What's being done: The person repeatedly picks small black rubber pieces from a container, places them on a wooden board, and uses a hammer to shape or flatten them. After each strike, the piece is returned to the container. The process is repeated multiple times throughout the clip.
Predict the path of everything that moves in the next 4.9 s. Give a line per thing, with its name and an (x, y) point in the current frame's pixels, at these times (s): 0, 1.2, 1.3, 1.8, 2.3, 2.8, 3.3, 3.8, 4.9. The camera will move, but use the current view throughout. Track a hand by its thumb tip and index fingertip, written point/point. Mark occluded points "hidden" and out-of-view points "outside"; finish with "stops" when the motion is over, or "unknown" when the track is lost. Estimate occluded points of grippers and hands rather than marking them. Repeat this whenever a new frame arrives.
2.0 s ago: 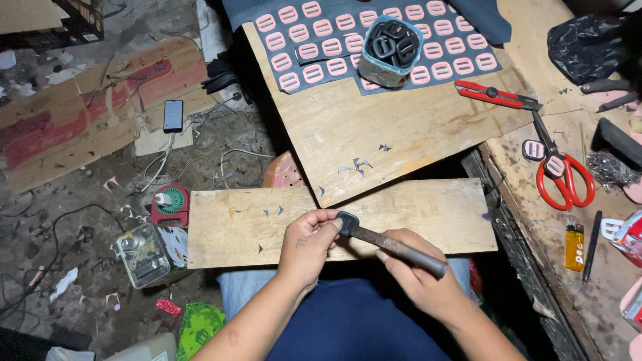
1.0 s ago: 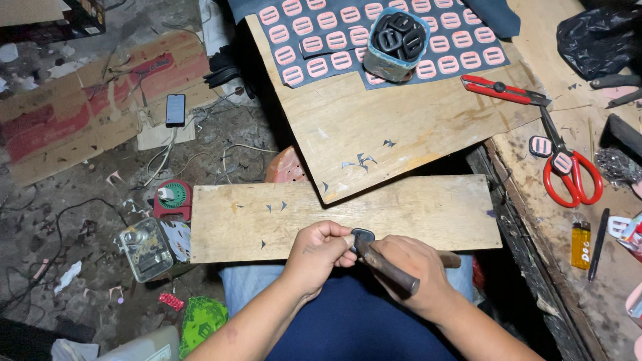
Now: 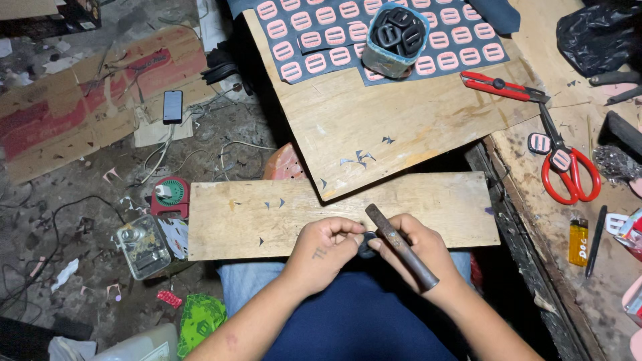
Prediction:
hammer with wooden handle: (400, 249) (391, 261) (401, 255) (384, 215) (377, 237) (380, 236) (371, 237) (375, 223) (388, 259)
black covered buckle with pink back: (367, 244) (352, 225) (346, 218) (348, 224) (347, 222) (347, 224) (346, 222) (348, 225) (357, 231)
left hand: (359, 240)/(365, 232) (343, 230)/(346, 224) (337, 228)/(340, 222) (344, 238)/(343, 228) (342, 238)/(341, 232) (338, 238)/(341, 233) (342, 239)/(338, 235) (349, 241)/(341, 234) (347, 233)/(356, 228)
right hand: (373, 243)/(383, 231) (362, 267)/(381, 258) (370, 256)/(389, 251) (378, 234)/(376, 210) (374, 254)/(369, 227) (374, 253)/(370, 229) (370, 252)/(360, 215) (370, 237)/(361, 213) (370, 264)/(369, 248)

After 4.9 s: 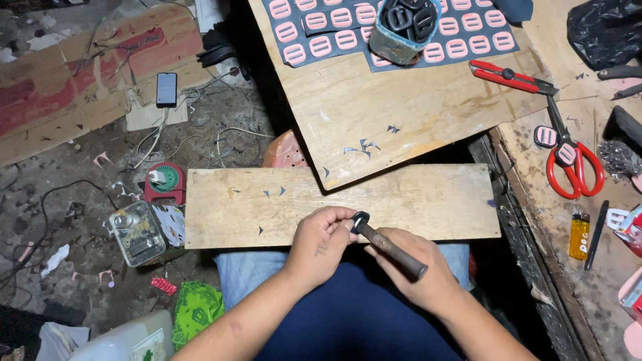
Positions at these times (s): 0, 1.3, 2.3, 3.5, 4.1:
hammer with wooden handle: (391, 251) (394, 248) (386, 261) (386, 259) (400, 213)
black covered buckle with pink back: (359, 222) (348, 220) (344, 225) (356, 233) (347, 215)
left hand: (350, 224)/(358, 218) (340, 222)/(348, 208) (346, 227)/(348, 222) (345, 238)/(357, 225) (334, 231)/(343, 218)
right hand: (373, 255)/(372, 239) (375, 253)/(375, 241) (367, 262)/(374, 257) (362, 258)/(371, 252) (394, 228)/(392, 204)

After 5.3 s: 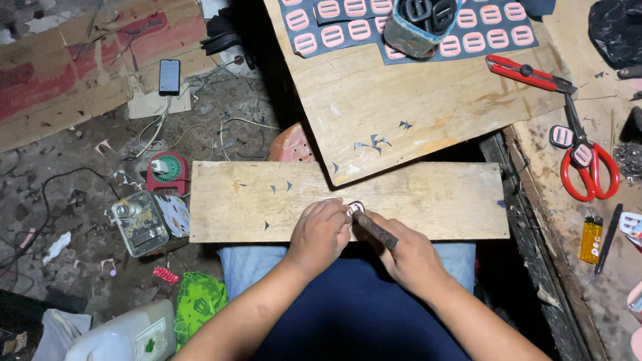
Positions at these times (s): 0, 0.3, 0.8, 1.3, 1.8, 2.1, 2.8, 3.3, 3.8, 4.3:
hammer with wooden handle: (379, 234) (391, 224) (377, 219) (384, 218) (376, 204) (381, 213) (415, 218) (436, 226) stops
black covered buckle with pink back: (355, 211) (354, 212) (353, 210) (354, 210) (352, 211) (353, 212) (355, 207) (369, 212) (436, 4) outside
left hand: (346, 229)/(347, 221) (345, 227)/(349, 219) (346, 227)/(349, 219) (346, 229)/(348, 220) (347, 228)/(348, 222) (348, 227)/(348, 222) (344, 200)/(349, 201) (359, 207)/(364, 202) (364, 216)/(354, 205) (363, 216)/(353, 205)
right hand: (374, 241)/(362, 212) (383, 239)/(378, 209) (367, 225)/(366, 204) (370, 226)/(367, 208) (363, 217)/(360, 201) (370, 219)/(367, 196) (394, 223)/(401, 198) (378, 216)/(376, 205) (449, 7)/(447, 7) (479, 113)/(485, 104)

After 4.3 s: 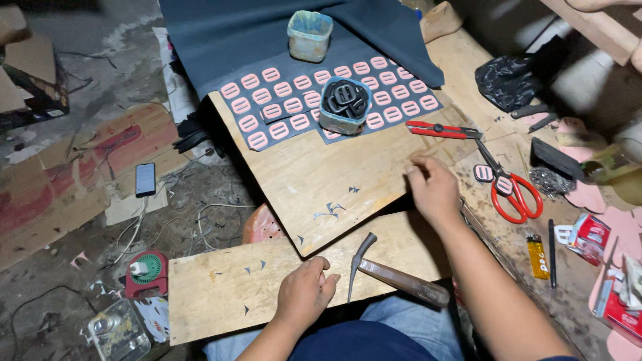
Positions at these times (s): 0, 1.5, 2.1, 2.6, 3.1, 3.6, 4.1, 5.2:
hammer with wooden handle: (389, 276) (389, 276) (380, 274) (374, 301) (372, 314) (376, 319) (383, 291) (374, 307)
black covered buckle with pink back: (483, 173) (356, 271) (327, 265) (333, 267) (347, 286) (335, 281) (348, 282) (348, 285)
left hand: (336, 279)/(326, 270) (353, 283)/(354, 255) (321, 266)/(323, 258) (327, 269)/(325, 261) (339, 289)/(341, 281) (331, 286)/(331, 272) (348, 292)/(343, 278) (333, 285)/(338, 281)
right hand: (412, 167)/(415, 159) (372, 273)/(368, 262) (387, 286)/(390, 266) (365, 305)/(362, 291) (356, 314)/(355, 296) (360, 315)/(364, 301) (362, 289)/(367, 278) (347, 308)/(357, 300)

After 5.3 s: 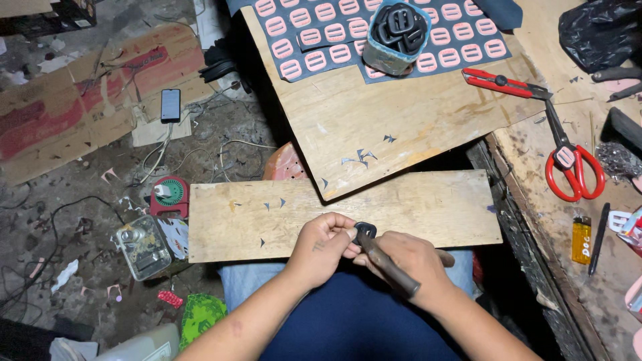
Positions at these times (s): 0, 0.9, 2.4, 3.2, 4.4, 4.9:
hammer with wooden handle: (395, 264) (377, 231) (374, 234) (398, 224) (393, 257) (390, 268)
black covered buckle with pink back: (364, 233) (351, 221) (351, 220) (356, 217) (362, 233) (360, 228)
left hand: (352, 232)/(355, 228) (341, 234)/(341, 229) (344, 236)/(344, 231) (351, 233)/(354, 218) (351, 233)/(357, 229) (348, 227)/(353, 226)
right hand: (363, 262)/(372, 254) (371, 246)/(368, 221) (373, 246)/(365, 211) (401, 235)/(400, 215) (372, 263)/(374, 252) (370, 271)/(370, 258)

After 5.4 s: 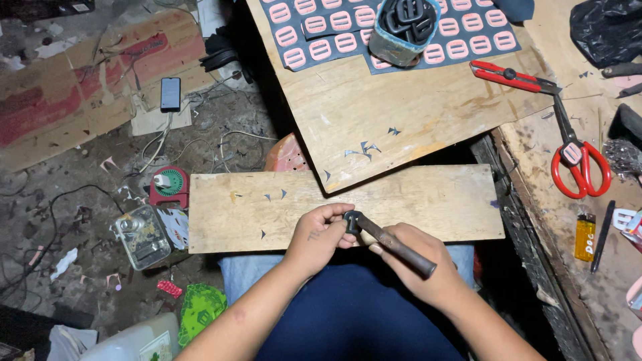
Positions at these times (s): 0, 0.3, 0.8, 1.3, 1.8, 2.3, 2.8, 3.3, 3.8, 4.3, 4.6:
hammer with wooden handle: (396, 247) (399, 248) (393, 260) (394, 254) (389, 257) (411, 230) (380, 225) (388, 227) (380, 229) (385, 239) (377, 225)
black covered buckle with pink back: (352, 222) (354, 225) (357, 235) (357, 229) (359, 234) (356, 212) stops
left hand: (346, 222)/(354, 211) (355, 229)/(358, 216) (357, 238)/(362, 231) (349, 234)/(358, 224) (353, 238)/(364, 229) (346, 227)/(349, 218) (348, 235)/(349, 225) stops
right hand: (375, 253)/(378, 241) (377, 255)/(378, 249) (373, 261)/(378, 250) (369, 256)/(374, 249) (368, 258)/(376, 250) (407, 237)/(414, 220) (375, 233)/(369, 206) (385, 236)/(371, 211) (380, 241)/(367, 213) (369, 242)/(364, 222) (362, 228)/(361, 212)

